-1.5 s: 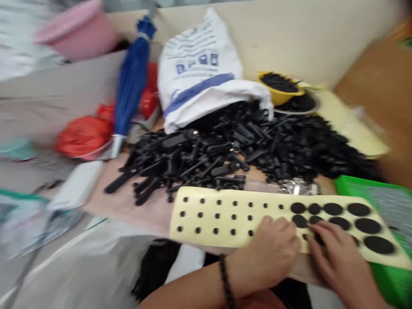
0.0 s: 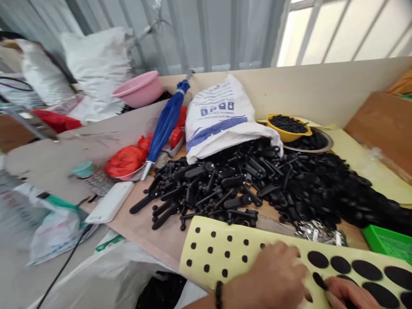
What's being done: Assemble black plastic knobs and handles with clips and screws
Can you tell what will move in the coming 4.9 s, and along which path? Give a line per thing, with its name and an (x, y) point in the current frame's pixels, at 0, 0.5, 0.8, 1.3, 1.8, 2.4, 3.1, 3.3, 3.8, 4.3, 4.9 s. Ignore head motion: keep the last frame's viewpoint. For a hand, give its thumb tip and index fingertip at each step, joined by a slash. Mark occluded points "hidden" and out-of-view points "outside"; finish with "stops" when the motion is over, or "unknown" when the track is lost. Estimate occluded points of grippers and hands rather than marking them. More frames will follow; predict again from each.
black plastic crank handle: hidden (256, 207) (290, 264) (290, 278) (286, 256) (271, 249) (271, 249) (281, 252) (288, 263) (296, 275) (296, 278)
black adhesive ring pad: hidden (334, 285) (338, 284) (326, 289) (323, 288) (322, 298) (329, 301) (327, 301) outside (336, 287) (323, 290)
left hand: (311, 292)/(297, 280) (258, 211)/(264, 204) (284, 261)/(293, 267) (290, 283)/(294, 287) (296, 264)/(306, 263) (306, 287)/(323, 291) (314, 283)/(324, 290) (289, 252)/(293, 236) (286, 265)/(300, 255) (303, 291)/(314, 270) (303, 291)/(315, 277)

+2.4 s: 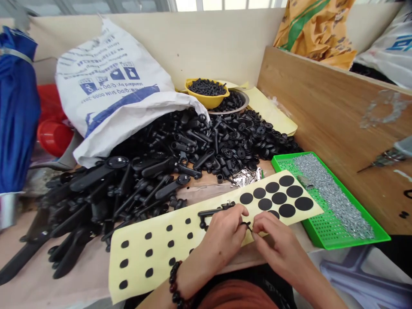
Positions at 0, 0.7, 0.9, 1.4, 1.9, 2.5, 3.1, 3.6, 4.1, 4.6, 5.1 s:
black plastic crank handle: (214, 213) (214, 213) (222, 209) (228, 214) (235, 219) (235, 222) (235, 222) (234, 222) (234, 222) (236, 224) (237, 223)
black adhesive ring pad: (248, 227) (254, 224) (252, 225) (257, 228) (252, 215) (246, 222) stops
left hand: (238, 226)/(249, 221) (244, 219)/(251, 218) (223, 208)/(225, 194) (222, 220)/(231, 205) (236, 230)/(243, 209) (235, 231)/(245, 214) (233, 231)/(247, 217) (230, 234)/(245, 217) (234, 230)/(245, 229) (234, 219)/(243, 230) (235, 223)/(245, 228)
right hand: (259, 234)/(258, 241) (260, 226)/(261, 231) (262, 228)/(263, 235) (267, 231)/(271, 239) (261, 212)/(263, 217) (255, 220)/(263, 227) (257, 222)/(264, 228) (252, 221)/(261, 228) stops

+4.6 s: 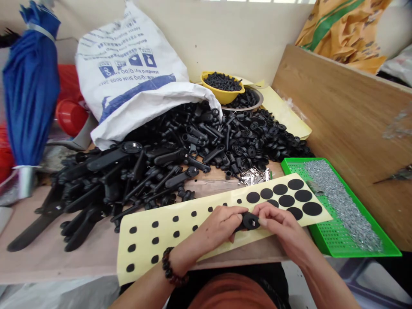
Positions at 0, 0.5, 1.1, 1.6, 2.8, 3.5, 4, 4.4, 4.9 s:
black plastic crank handle: (241, 221) (242, 221) (242, 220) (242, 220) (241, 220) (239, 219) (236, 218) (232, 222) (132, 298)
black adhesive ring pad: (251, 221) (253, 221) (253, 222) (251, 222) (250, 221) (249, 222) (248, 223) (241, 220) hidden
left hand: (242, 216)/(250, 228) (242, 220)/(251, 226) (242, 220)/(251, 226) (241, 219)/(251, 226) (242, 219)/(253, 228) (246, 221)/(252, 222) (245, 219)/(244, 215) (244, 224)/(246, 216) (128, 287)/(141, 275)
right hand: (260, 219)/(267, 227) (261, 220)/(268, 228) (260, 219)/(268, 228) (258, 219)/(265, 228) (257, 218)/(264, 226) (256, 219)/(262, 227) (260, 219)/(255, 227) (249, 220)/(239, 208) (254, 213)/(248, 203)

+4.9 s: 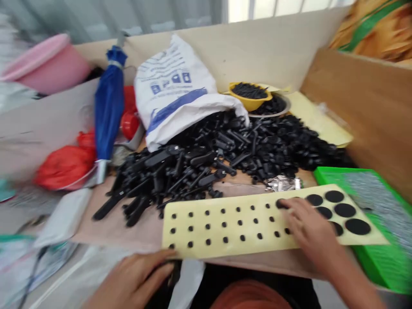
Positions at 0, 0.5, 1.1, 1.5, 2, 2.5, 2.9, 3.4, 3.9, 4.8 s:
black plastic crank handle: hidden (214, 199) (214, 199) (214, 199) (214, 199) (231, 193) (256, 201) (262, 199) (266, 208) (264, 211)
black adhesive ring pad: (282, 203) (282, 203) (282, 203) (282, 203) (276, 211) (281, 212) (269, 207) (284, 207) (276, 210) (272, 213)
left hand: (172, 261)/(180, 255) (273, 240)/(274, 237) (278, 228)/(276, 215) (277, 227)/(277, 214) (257, 222)/(258, 215) (226, 199)/(232, 189) (250, 206)/(260, 192) (257, 205)/(271, 197) (264, 220)/(283, 209) (265, 219)/(278, 216)

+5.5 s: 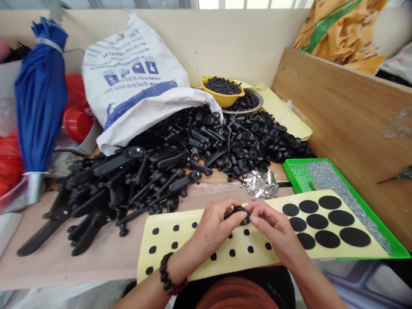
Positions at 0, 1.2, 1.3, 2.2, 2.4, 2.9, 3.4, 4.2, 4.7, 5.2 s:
yellow adhesive pad sheet: (254, 233) (248, 231) (240, 233) (212, 238) stops
black plastic crank handle: hidden hidden hidden hidden hidden hidden (172, 204) (191, 188) (217, 213) (220, 230)
black adhesive ring pad: hidden (277, 221) (277, 221) (277, 221) (277, 221) (258, 220) (259, 226) (259, 221) (261, 218) (253, 222)
black plastic crank handle: hidden hidden hidden hidden hidden hidden hidden (200, 178) (213, 192) (213, 192)
right hand: (252, 217)/(255, 224) (225, 268)/(216, 241) (212, 272)/(207, 241) (270, 217)/(266, 214) (271, 215)/(267, 212) (268, 217)/(270, 225) (273, 225)/(275, 232) (272, 220)/(274, 228) (271, 216)/(273, 226) (260, 219)/(261, 226)

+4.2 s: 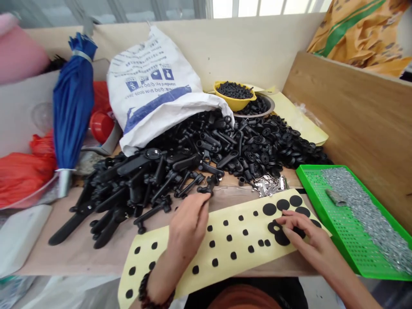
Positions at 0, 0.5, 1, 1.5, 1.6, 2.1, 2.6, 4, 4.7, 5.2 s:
black plastic crank handle: (205, 190) (229, 216) (232, 233) (245, 240) (243, 238) (253, 229) (254, 229) (252, 230) (241, 245) hidden
black adhesive ring pad: (275, 227) (281, 224) (271, 227) (274, 226) (277, 223) (280, 228) (276, 232) (269, 235) (261, 250) hidden
black plastic crank handle: (213, 180) (224, 195) stops
left hand: (205, 204)/(210, 196) (213, 213)/(225, 204) (214, 245)/(233, 225) (232, 226)/(238, 214) (240, 228)/(238, 216) (249, 233)/(255, 225) (252, 233)/(258, 220) (258, 232)/(261, 230) (249, 252)/(252, 237) (154, 293)/(167, 277)
right hand: (285, 227)/(287, 235) (285, 223)/(287, 233) (273, 225)/(274, 233) (275, 224)/(279, 232) (277, 223)/(280, 232) (278, 226)/(282, 234) (275, 227)/(279, 234) (270, 231)/(273, 239) (255, 245)/(243, 233) unknown

